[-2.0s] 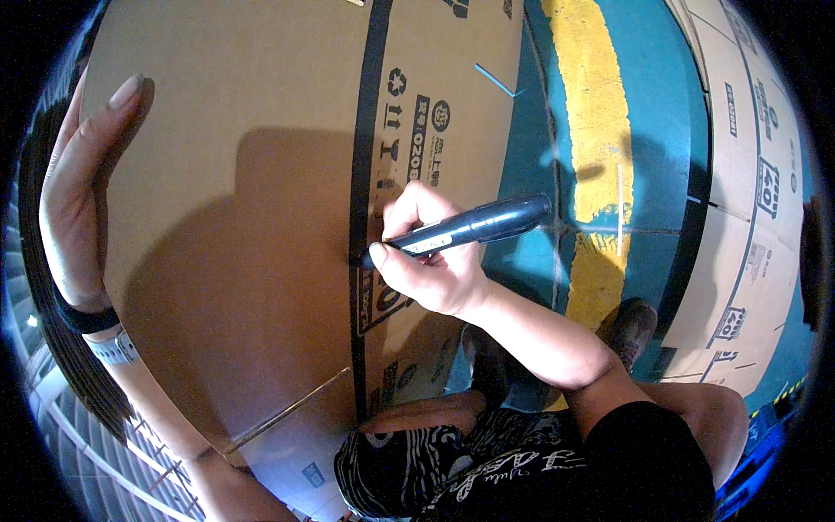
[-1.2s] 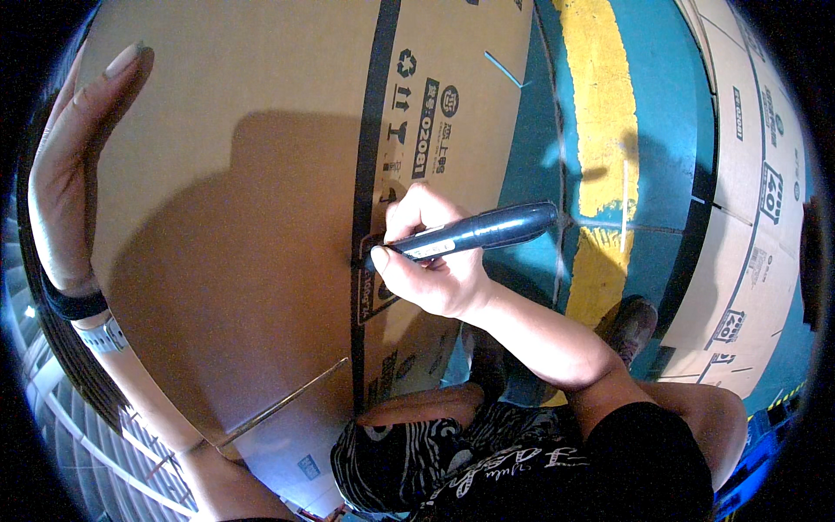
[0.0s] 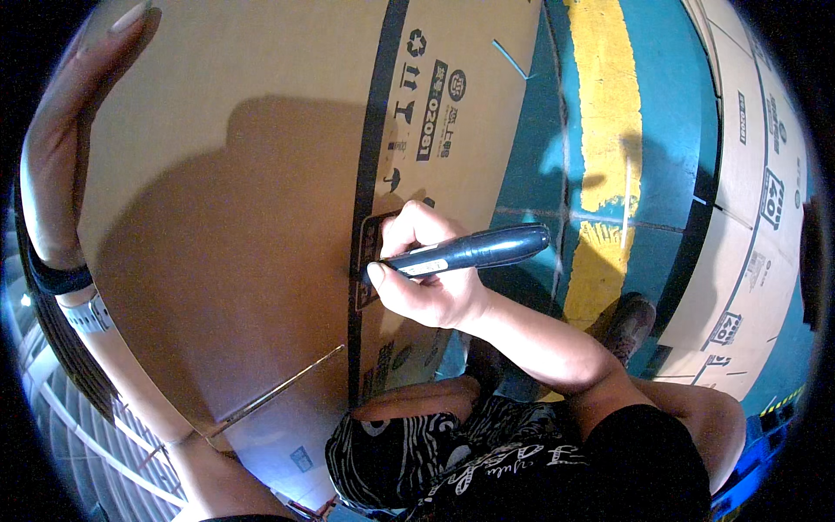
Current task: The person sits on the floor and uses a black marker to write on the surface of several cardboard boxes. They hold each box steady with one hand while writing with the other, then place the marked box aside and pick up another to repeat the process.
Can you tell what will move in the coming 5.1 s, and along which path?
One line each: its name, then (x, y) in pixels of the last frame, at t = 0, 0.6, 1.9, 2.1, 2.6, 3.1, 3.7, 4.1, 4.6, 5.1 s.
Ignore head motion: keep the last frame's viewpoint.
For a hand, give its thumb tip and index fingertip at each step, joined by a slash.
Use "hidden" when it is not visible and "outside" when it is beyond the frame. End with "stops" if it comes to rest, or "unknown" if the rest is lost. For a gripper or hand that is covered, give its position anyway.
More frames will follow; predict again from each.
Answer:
black marker: (457, 253) (453, 265) (447, 294) (445, 298) (440, 310) (436, 318) (434, 321) (447, 302) (495, 242) (441, 226)
flattened printed cardboard box: (342, 239) (335, 248) (342, 255) (341, 255) (342, 257) (341, 260) (342, 262) (342, 268) (344, 248) (325, 236)
left hand: (137, 23)/outside (125, 121)/(153, 28) (169, 325)/(155, 267) (168, 330)/(154, 272) (170, 336)/(154, 276) (171, 338)/(154, 279) (170, 336)/(152, 276) (168, 326)/(150, 256) (140, 176)/(150, 141) (187, 268)/(183, 234)
right hand: (369, 273)/(404, 263) (369, 284)/(400, 272) (368, 309)/(393, 299) (365, 314)/(392, 303) (364, 323)/(391, 313) (364, 331)/(387, 320) (364, 332)/(386, 322) (373, 323)/(402, 315) (436, 242)/(452, 226) (391, 236)/(403, 220)

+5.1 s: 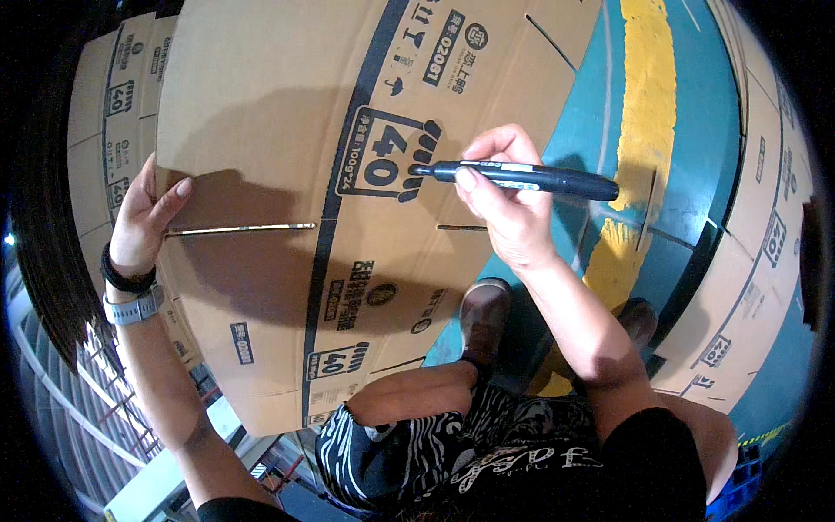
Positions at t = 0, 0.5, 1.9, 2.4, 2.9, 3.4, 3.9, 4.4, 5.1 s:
black marker: (518, 176) (487, 161) (621, 163) (623, 167) (624, 183) (616, 204) (605, 227) (594, 232) (596, 233)
flattened printed cardboard box: (359, 176) (368, 184) (395, 200) stops
left hand: (186, 185)/(189, 148) (174, 212)/(174, 178) (100, 244)/(108, 172) (100, 249)/(108, 174) (98, 254)/(106, 172) (94, 257)/(106, 175) (93, 247)/(103, 170) stops
right hand: (460, 177)/(476, 163) (424, 156)/(439, 148) (519, 120)/(546, 116) (521, 128)/(545, 123) (518, 143)/(547, 138) (509, 166)/(538, 159) (495, 193)/(525, 185) (487, 203)/(516, 196) (487, 204)/(516, 194)

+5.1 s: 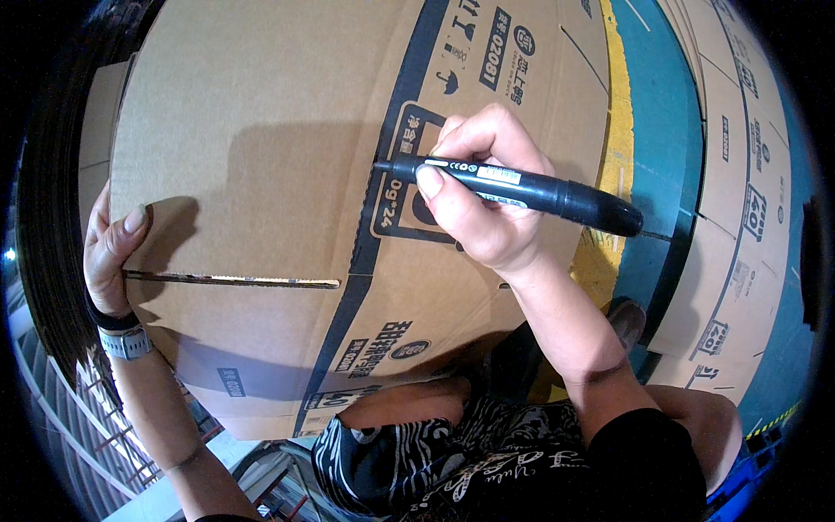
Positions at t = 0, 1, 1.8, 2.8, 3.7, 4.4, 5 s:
black marker: (513, 185) (511, 192) (503, 210) (495, 238) (484, 266) (471, 284) (529, 229)
left hand: (134, 220)/(142, 166) (129, 223)/(138, 166) (130, 218)/(136, 163) (128, 211)/(133, 161) (128, 209)/(137, 158) (124, 201)/(133, 152) (145, 201)/(172, 151)
right hand: (429, 175)/(448, 167) (426, 185)/(445, 177) (419, 202)/(438, 190) (411, 230)/(433, 214) (402, 257)/(421, 240) (392, 274)/(408, 258) (453, 235)/(477, 227)

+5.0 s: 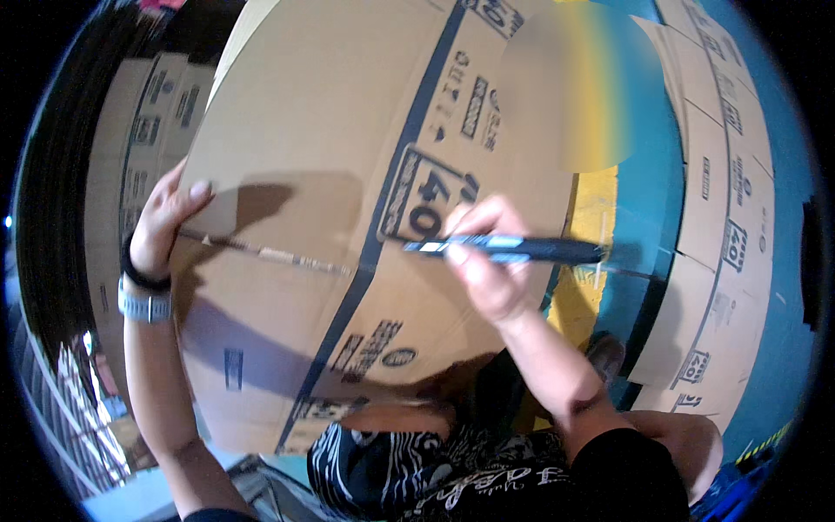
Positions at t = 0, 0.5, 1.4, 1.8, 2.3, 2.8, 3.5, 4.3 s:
black marker: (506, 248) (539, 250) (531, 260) (465, 335) (425, 371) (353, 330) (462, 436) (255, 370)
flattened printed cardboard box: (395, 222) (367, 264) (372, 233) (342, 310) (294, 363) (281, 384) (247, 398) (247, 398)
flattened printed cardboard box: hidden hidden hidden hidden hidden (279, 383) (279, 383) (241, 326)
left hand: (198, 191)/(217, 155) (215, 281)/(223, 269) (233, 323)/(233, 332) (227, 315)/(231, 323) (241, 364)/(241, 361) (278, 346)/(281, 345) (318, 412)/(319, 412) (188, 360)/(184, 354)
right hand: (449, 250)/(467, 245) (509, 237)/(510, 227) (526, 249)/(541, 243) (461, 327)/(476, 324) (427, 363)/(436, 364) (363, 343)/(369, 339) (463, 442)/(472, 440) (253, 365)/(248, 361)

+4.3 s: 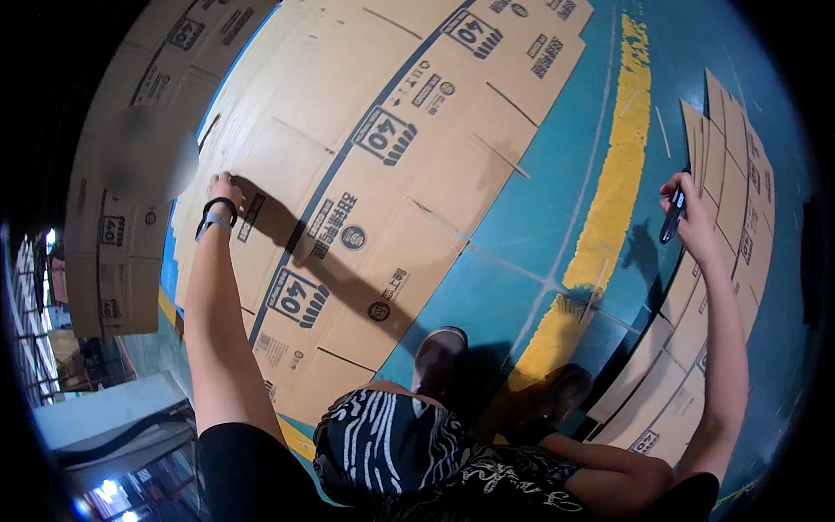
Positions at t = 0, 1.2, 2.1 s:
black marker: (675, 213) (549, 170) (386, 131)
flattened printed cardboard box: (365, 176) (373, 163) (337, 145)
left hand: (234, 188)/(229, 175) (243, 154)/(250, 162) (217, 109)/(228, 107)
right hand: (668, 202)/(674, 190) (542, 151)/(524, 144) (357, 116)/(368, 121)

